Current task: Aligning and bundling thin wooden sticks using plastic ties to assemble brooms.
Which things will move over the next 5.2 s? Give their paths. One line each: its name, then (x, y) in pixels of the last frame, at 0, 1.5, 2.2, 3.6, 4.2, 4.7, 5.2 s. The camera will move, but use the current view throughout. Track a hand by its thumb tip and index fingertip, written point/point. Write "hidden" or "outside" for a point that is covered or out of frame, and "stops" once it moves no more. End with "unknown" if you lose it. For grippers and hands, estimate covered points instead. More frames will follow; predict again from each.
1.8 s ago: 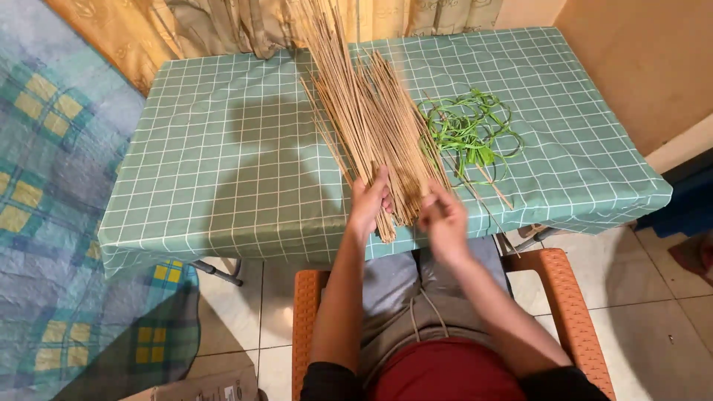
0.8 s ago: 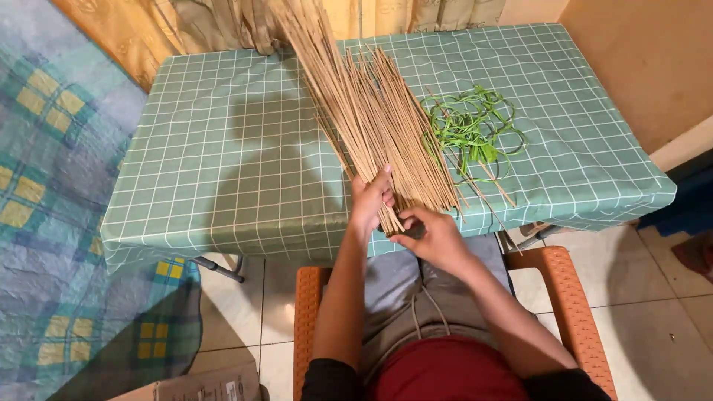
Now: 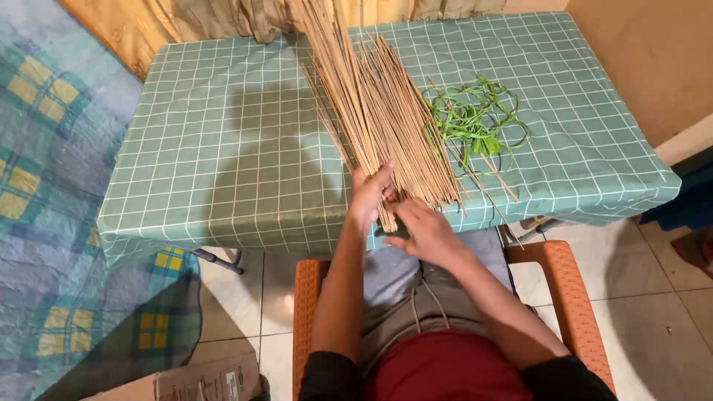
left hand: (393, 162)/(384, 168) (390, 159)/(382, 160) (383, 154)/(380, 161) (396, 163)/(381, 156) (395, 165)/(383, 158) (388, 159)/(383, 160) (374, 151)/(381, 162)
right hand: (388, 240)/(389, 210) (401, 192)/(403, 172) (439, 182)/(436, 164) (392, 235)/(392, 203) (397, 233)/(390, 211) (411, 193)/(415, 184) (445, 179)/(443, 157)

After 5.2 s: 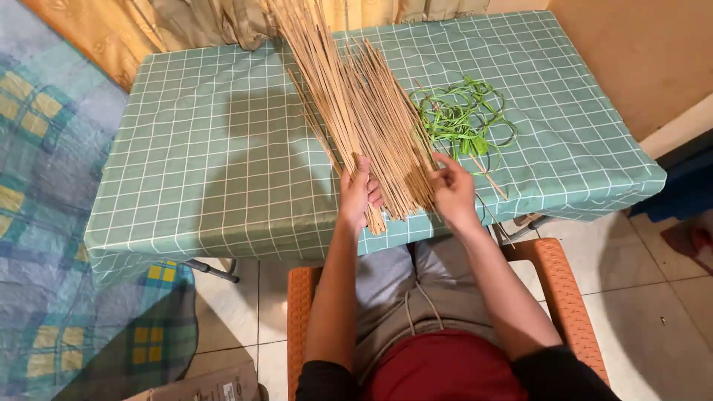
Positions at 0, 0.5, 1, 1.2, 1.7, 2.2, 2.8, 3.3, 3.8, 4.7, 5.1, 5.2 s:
bundle of thin wooden sticks: (336, 111) (338, 112) (343, 114) (343, 115) (341, 114) (340, 114) (346, 109) (344, 111) (343, 108) (328, 94) (337, 102) (335, 109)
left hand: (362, 155)/(370, 165) (384, 165)/(366, 160) (384, 167)/(372, 162) (382, 166)/(369, 161) (382, 169)/(373, 164) (382, 170)/(372, 165) (385, 173)/(363, 166) (388, 172)/(355, 167) (390, 163)/(365, 161) (388, 130)/(383, 142) (387, 162)/(375, 169) (379, 172)/(368, 177)
right hand: (435, 180)/(432, 158) (385, 227)/(378, 213) (384, 235)/(378, 214) (380, 236)/(377, 214) (426, 189)/(424, 171) (441, 180)/(442, 156) (389, 215)/(381, 192) (383, 219)/(380, 196) (391, 208)/(399, 191) (430, 192)/(420, 186) (407, 182)/(401, 180) (416, 180)/(418, 178)

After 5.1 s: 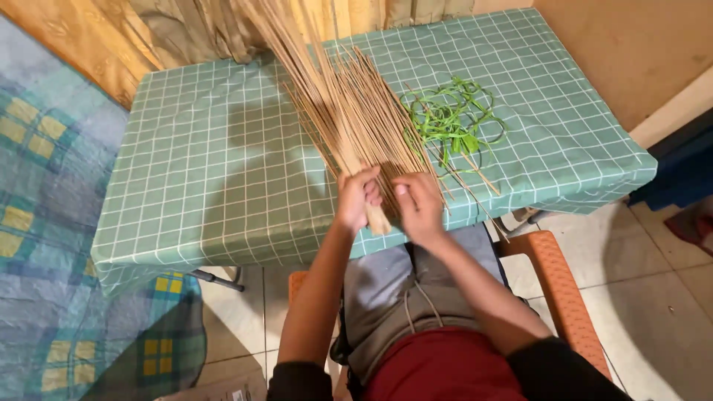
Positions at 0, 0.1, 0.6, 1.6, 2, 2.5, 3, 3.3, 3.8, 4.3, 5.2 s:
bundle of thin wooden sticks: (328, 111) (327, 118) (310, 124) (312, 125) (315, 124) (326, 123) (319, 126) (320, 125) (323, 127) (317, 125) (323, 127)
left hand: (379, 166)/(368, 174) (372, 176)/(362, 182) (362, 173)/(351, 181) (366, 174)/(358, 178) (364, 167)/(353, 175) (370, 172)/(366, 177) (367, 170)/(351, 177) (368, 173)/(355, 178) (357, 164)/(360, 178) (320, 169)/(353, 177) (365, 168)/(353, 176)
right hand: (400, 185)/(393, 184) (409, 182)/(411, 180) (450, 186)/(446, 155) (373, 225)/(369, 212) (370, 244)/(368, 211) (365, 243)/(373, 218) (407, 202)/(406, 182) (422, 194)/(424, 170) (404, 204)/(403, 181) (377, 227)/(372, 208) (368, 236)/(371, 228)

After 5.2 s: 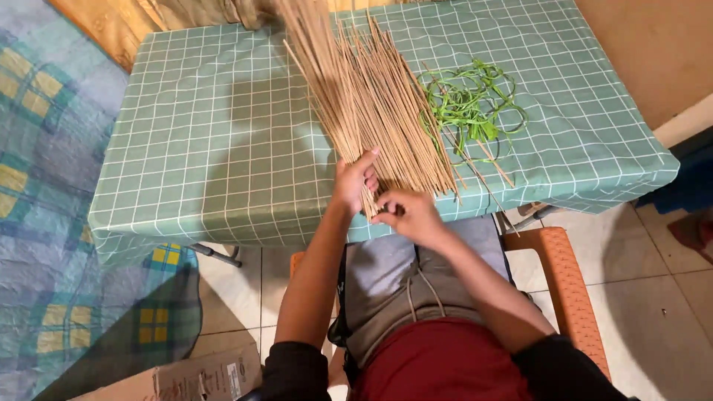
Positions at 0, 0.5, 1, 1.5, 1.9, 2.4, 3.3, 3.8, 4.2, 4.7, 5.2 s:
bundle of thin wooden sticks: (336, 102) (328, 101) (318, 102) (330, 99) (330, 96) (331, 98) (331, 100) (334, 101) (337, 103) (333, 102) (330, 103)
thin wooden stick: hidden hidden hidden hidden hidden hidden hidden (422, 116) (397, 126) (383, 121) hidden
right hand: (375, 220)/(379, 212) (384, 232)/(383, 200) (386, 212)/(395, 198) (425, 188)/(430, 171) (462, 170)/(477, 138) (386, 214)/(378, 193) (417, 191)/(423, 174) (459, 172)/(454, 152) (458, 164)/(452, 151) (433, 175)/(433, 165) (384, 208)/(389, 183)

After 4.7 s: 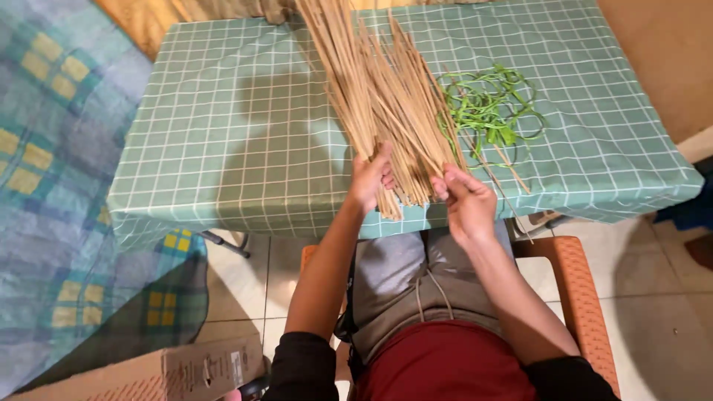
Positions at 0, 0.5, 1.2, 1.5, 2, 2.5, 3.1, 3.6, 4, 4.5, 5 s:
bundle of thin wooden sticks: (352, 98) (349, 99) (375, 87) (378, 79) (357, 86) (416, 95) (422, 98) (414, 103) (404, 105) (432, 108) (411, 114)
left hand: (390, 141)/(385, 158) (399, 151)/(365, 157) (416, 131)/(407, 144) (426, 104)/(418, 145) (424, 150)/(409, 176) (446, 196)/(436, 206) (451, 203)/(444, 209) (461, 209)/(446, 192) (443, 208)/(423, 187) (453, 210)/(441, 202) (444, 180)/(429, 203)
right hand: (448, 177)/(448, 167) (397, 207)/(402, 182) (407, 200)/(412, 184) (463, 188)/(442, 177) (409, 199)/(426, 166) (381, 135)/(418, 82) (406, 131)/(403, 127) (404, 144)/(398, 136) (401, 146)/(401, 126) (426, 146)/(423, 128) (475, 140)/(474, 121)

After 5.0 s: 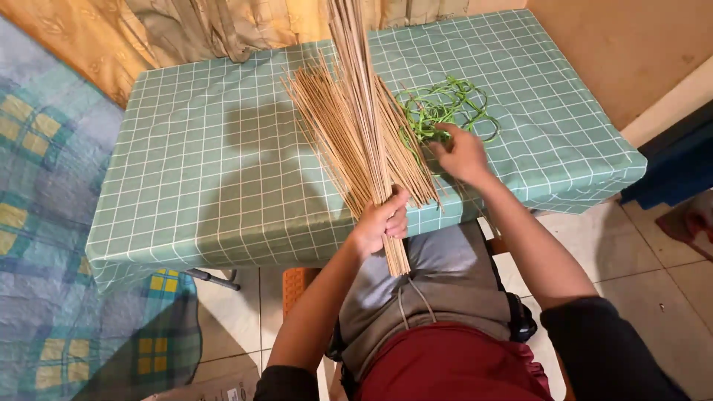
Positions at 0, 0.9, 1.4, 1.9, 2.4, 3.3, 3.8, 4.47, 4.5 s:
bundle of thin wooden sticks: (369, 131) (332, 136) (335, 138) (307, 137) (304, 142) (291, 173) stops
green plastic tie: (448, 116) (418, 140) (398, 179) (427, 186) (413, 175) (404, 158) (408, 174) (389, 190) (388, 191)
left hand: (408, 189)/(398, 212) (396, 187)/(393, 192) (397, 188)/(389, 192) (384, 182)/(380, 184) (383, 180)/(379, 197) (372, 171)/(393, 166) (368, 173)/(384, 175) (368, 178)/(379, 190) (368, 180)/(378, 193)
right hand: (436, 148)/(433, 130) (420, 139)/(415, 137) (403, 193)/(391, 190) (440, 183)/(420, 175) (431, 155)/(424, 159) (426, 156)/(426, 157) (441, 151)/(443, 153) (414, 180)/(410, 176) (412, 183)/(407, 179)

